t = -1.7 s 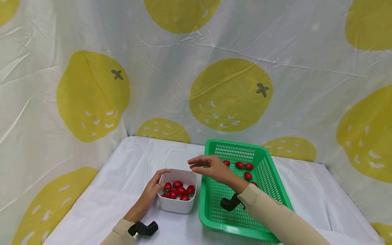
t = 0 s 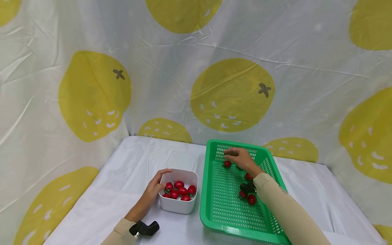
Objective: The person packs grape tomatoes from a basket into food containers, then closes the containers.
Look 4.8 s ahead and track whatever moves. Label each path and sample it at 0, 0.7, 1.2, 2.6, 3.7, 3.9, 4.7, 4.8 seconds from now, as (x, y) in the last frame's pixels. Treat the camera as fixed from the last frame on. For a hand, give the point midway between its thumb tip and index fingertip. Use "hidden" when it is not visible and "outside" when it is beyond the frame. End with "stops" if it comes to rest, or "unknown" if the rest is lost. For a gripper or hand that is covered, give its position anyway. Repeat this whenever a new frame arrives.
red grape tomato: (227, 164) (227, 164) (221, 166) (220, 165) (210, 165) (205, 167) (192, 171) (191, 173)
right hand: (229, 156) (229, 160) (228, 165) (226, 165) (217, 165) (212, 168) (197, 171) (198, 171)

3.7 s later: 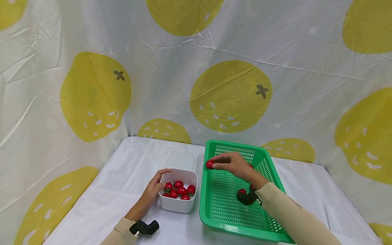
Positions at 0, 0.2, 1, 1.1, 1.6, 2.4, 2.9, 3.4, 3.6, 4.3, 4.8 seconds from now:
red grape tomato: (209, 165) (204, 166) (192, 171) (191, 172) (174, 184) stops
right hand: (216, 165) (211, 167) (197, 171) (197, 171) (199, 171) (204, 172) (216, 170) (230, 173) (234, 174) (241, 182) (243, 189)

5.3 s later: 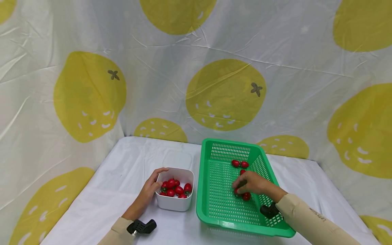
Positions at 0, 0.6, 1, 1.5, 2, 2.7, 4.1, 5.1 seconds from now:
red grape tomato: (238, 191) (238, 191) (237, 190) (235, 188) (234, 185) (226, 179) (200, 171) (181, 180)
right hand: (240, 191) (240, 192) (239, 191) (238, 188) (237, 185) (229, 179) (204, 170) (191, 170)

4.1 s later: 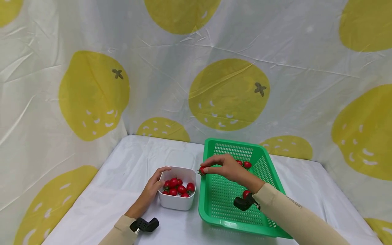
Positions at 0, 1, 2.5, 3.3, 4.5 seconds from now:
red grape tomato: (203, 170) (184, 180) stops
right hand: (207, 170) (194, 169) (219, 159) (256, 156) (279, 163)

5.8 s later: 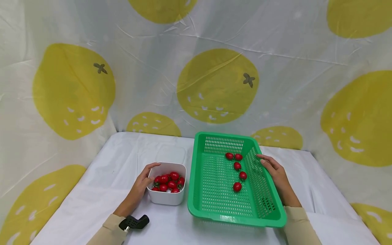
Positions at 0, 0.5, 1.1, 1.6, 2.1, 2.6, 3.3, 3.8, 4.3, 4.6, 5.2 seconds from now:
left hand: (159, 172) (159, 170) (157, 169) (157, 165) (169, 150) (204, 148) (239, 156) (251, 163) (253, 174) (250, 179) (249, 186)

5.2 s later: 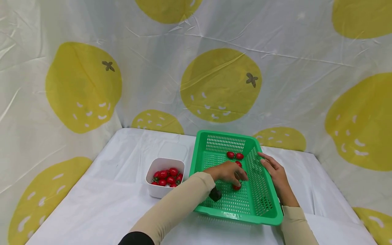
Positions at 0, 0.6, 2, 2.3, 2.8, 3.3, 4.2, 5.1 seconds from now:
red grape tomato: (236, 186) (240, 190) (241, 193) (242, 192) (245, 188) (249, 184) (238, 175) (193, 161)
left hand: (248, 184) (248, 192) (248, 197) (249, 197) (253, 191) (257, 187) (245, 178) (199, 164)

